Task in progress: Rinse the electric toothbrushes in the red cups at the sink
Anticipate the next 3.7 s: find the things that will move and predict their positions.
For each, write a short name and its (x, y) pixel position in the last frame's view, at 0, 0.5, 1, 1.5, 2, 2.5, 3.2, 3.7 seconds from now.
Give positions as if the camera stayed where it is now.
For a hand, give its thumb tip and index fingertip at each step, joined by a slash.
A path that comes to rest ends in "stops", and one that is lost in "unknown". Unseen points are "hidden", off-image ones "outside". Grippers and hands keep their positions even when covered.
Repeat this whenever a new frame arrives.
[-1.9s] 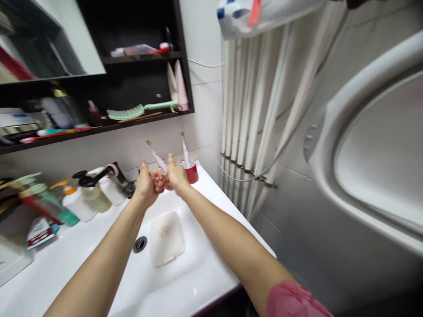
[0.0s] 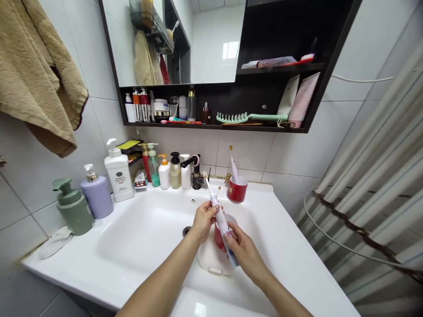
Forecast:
pale pink electric toothbrush with cartoon print: (223, 225) (215, 230) (213, 230) (215, 233) (214, 233) (219, 234) (233, 218) (234, 219)
white detachable toothbrush head: (208, 182) (199, 193) (196, 195) (197, 194) (196, 196) hidden hidden hidden
left hand: (218, 205)/(218, 204) (206, 201)/(207, 203) (204, 203)/(205, 204) (203, 203)/(204, 205) (201, 203)/(204, 205) (200, 201)/(203, 202) (216, 190)/(213, 190) (218, 193)/(217, 193)
right hand: (228, 233)/(224, 225) (218, 236)/(214, 244) (217, 239)/(214, 243) (217, 238)/(215, 246) (217, 239)/(217, 249) (223, 239)/(223, 250) (234, 226)/(230, 233) (235, 227)/(230, 233)

